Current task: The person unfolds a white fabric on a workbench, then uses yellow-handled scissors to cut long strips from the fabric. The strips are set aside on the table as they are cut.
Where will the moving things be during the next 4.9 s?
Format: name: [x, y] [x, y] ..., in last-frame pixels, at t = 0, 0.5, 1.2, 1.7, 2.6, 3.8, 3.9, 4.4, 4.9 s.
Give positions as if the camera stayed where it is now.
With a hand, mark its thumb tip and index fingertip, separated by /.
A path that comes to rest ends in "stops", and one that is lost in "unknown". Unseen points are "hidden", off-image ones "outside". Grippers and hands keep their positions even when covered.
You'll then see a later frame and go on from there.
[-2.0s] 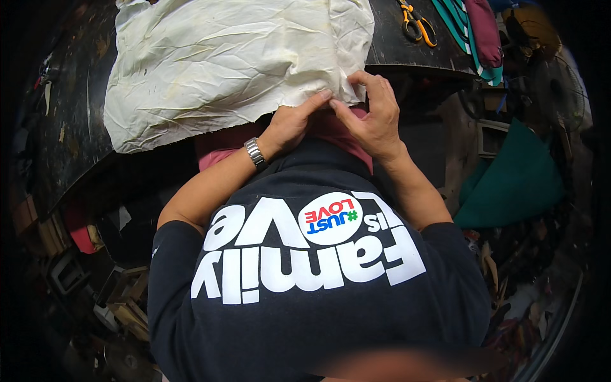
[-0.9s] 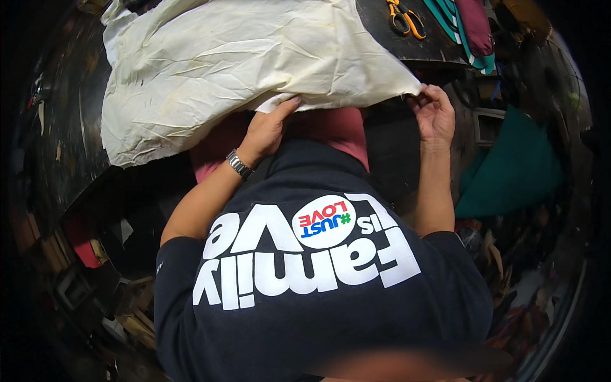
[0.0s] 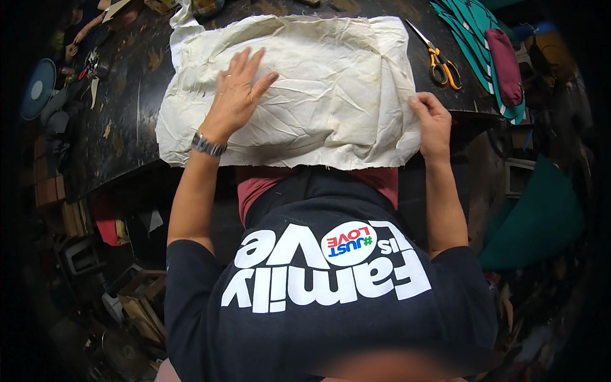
large white fabric: [291, 93] [316, 103] [326, 104] [318, 107] [312, 96] [273, 80] [264, 75] [274, 74] [277, 74]
left hand: [277, 81]/[268, 52] [262, 78]/[257, 58] [278, 72]/[280, 45] [279, 69]/[280, 41] [211, 11]/[212, 12] outside outside [226, 14]/[232, 8] [212, 7]/[216, 8]
right hand: [412, 100]/[410, 101] [439, 137]/[446, 125] [461, 110]/[459, 109] [473, 126]/[489, 121] [468, 142]/[463, 132] outside outside outside outside

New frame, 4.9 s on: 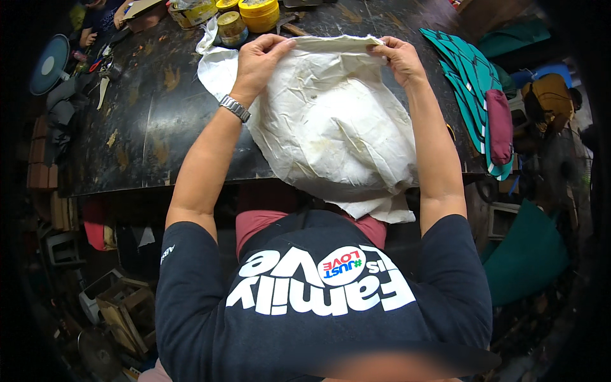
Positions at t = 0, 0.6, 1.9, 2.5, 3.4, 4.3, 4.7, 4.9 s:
large white fabric: [334, 124] [336, 122] [349, 123] [362, 108] [367, 136] [361, 126] stops
left hand: [293, 44]/[292, 45] [296, 46]/[293, 48] [345, 69]/[345, 52] [335, 90]/[339, 71] [332, 97]/[332, 70] [364, 111]/[373, 84] [369, 128]/[378, 101] [374, 123]/[383, 97]
right hand: [368, 48]/[371, 44] [384, 42]/[386, 39] [317, 60]/[323, 41] [337, 181]/[331, 164] [343, 236]/[341, 229] [399, 212]/[398, 209] [401, 213]/[400, 202] [403, 219]/[402, 208]

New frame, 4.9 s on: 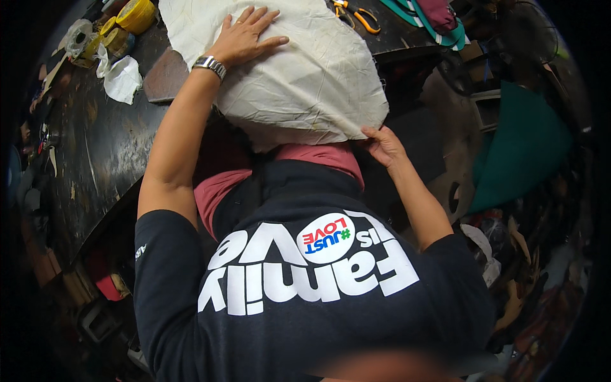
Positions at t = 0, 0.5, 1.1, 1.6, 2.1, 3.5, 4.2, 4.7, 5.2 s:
large white fabric: [291, 62] [258, 36] stops
large yellow jar: [136, 15] [136, 15] [136, 15] [136, 15] [143, 17] outside outside outside hidden
left hand: [277, 41]/[276, 14] [263, 149]/[254, 149] [277, 149]/[275, 133] [224, 86]/[213, 79] [230, 91]/[221, 83] [224, 88]/[219, 70] [241, 107]/[236, 101] [199, 101]/[180, 79] [236, 133]/[229, 102]
right hand: [365, 126]/[361, 117] [411, 66]/[399, 60] outside [201, 4]/outside [134, 17]/[133, 2] outside outside [192, 38]/[190, 37] [239, 174]/[216, 95]

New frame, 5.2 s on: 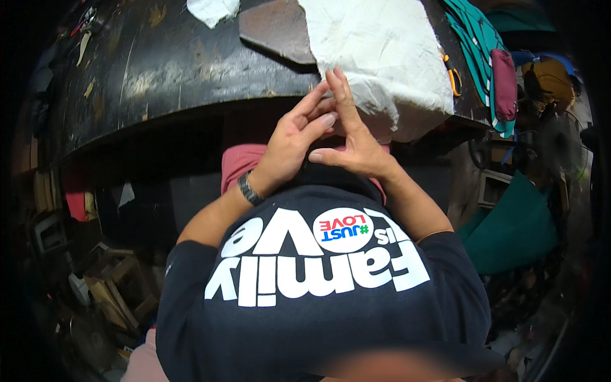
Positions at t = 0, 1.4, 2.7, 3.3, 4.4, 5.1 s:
large white fabric: [377, 48] [377, 48] [377, 78] [373, 65] [380, 85] [391, 110]
yellow-handled scissors: [447, 63] [447, 63] [449, 59] [454, 67] [460, 74] [423, 195]
left hand: [329, 121]/[328, 86] [296, 135]/[300, 125] [343, 141]/[347, 127] [327, 155]/[330, 123] [337, 156]/[341, 139] [347, 172]/[354, 129]
right hand: [310, 158]/[330, 75] [336, 174]/[343, 97] [452, 71]/[461, 73] [447, 73]/[467, 81] [461, 89]/[468, 87] [440, 219]/[421, 209]

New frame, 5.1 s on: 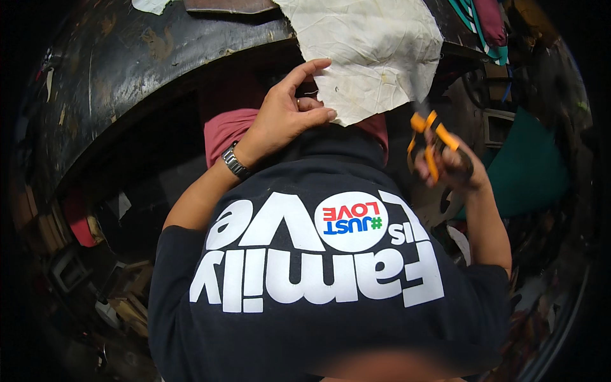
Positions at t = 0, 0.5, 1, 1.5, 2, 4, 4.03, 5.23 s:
large white fabric: [368, 43] [367, 47] [363, 45] [361, 50] [358, 40] outside outside outside
yellow-handled scissors: [425, 124] [380, 182] [355, 177] [338, 176] [335, 159] [331, 71] [329, 67] [306, 27]
narrow white fabric strip: hidden hidden hidden hidden [345, 106] [319, 87] [319, 87] [310, 69]
left hand: [331, 114]/[328, 67] [328, 111]/[325, 88] [329, 107]/[324, 88] [330, 110]/[326, 92] [331, 112]/[330, 88] [320, 60]/[318, 66] [320, 61]/[318, 67] [305, 71]/[302, 76]
right hand: [451, 149]/[427, 144] [420, 181]/[399, 197] [400, 164]/[394, 190] [393, 159]/[383, 183] [383, 153]/[372, 174] [355, 96]/[352, 122] [354, 91]/[350, 117] [337, 66]/[337, 96]

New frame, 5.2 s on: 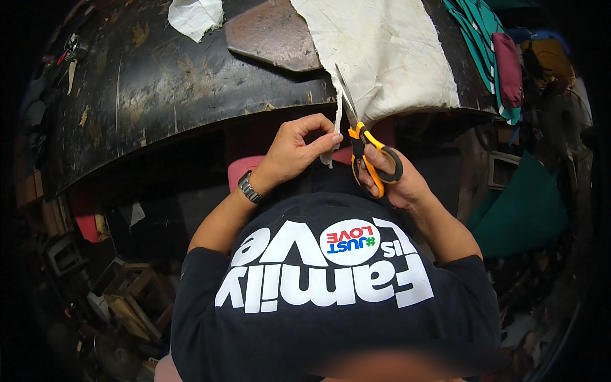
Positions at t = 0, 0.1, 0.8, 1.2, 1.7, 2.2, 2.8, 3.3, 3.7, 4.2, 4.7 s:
large white fabric: [382, 48] [381, 43] [373, 1] outside outside outside outside [361, 1] outside [354, 2] outside
yellow-handled scissors: [358, 132] [360, 132] [352, 92] [343, 77] [333, 50] [322, 24] [319, 76] [361, 53] [380, 89] [375, 119] [355, 88]
narrow white fabric strip: [338, 124] [337, 121] [332, 100] [326, 91] [320, 84] [321, 119] [256, 158] stops
left hand: [339, 139]/[335, 141] [338, 141]/[334, 142] [329, 145]/[322, 143] [322, 143]/[318, 140] [317, 144]/[318, 138] [328, 170]/[324, 162] [254, 39]/[251, 42] [298, 5]/[288, 5] [306, 32]/[299, 29] [300, 39]/[291, 20] [303, 39]/[293, 20]
right hand: [369, 144]/[363, 166] [368, 145]/[364, 166] [364, 96]/[357, 127] [352, 78]/[351, 105] [341, 48]/[341, 76] [329, 21]/[339, 53] [332, 78]/[341, 105] [368, 59]/[366, 81] [397, 98]/[384, 116] [403, 134]/[387, 147] [374, 90]/[379, 128]

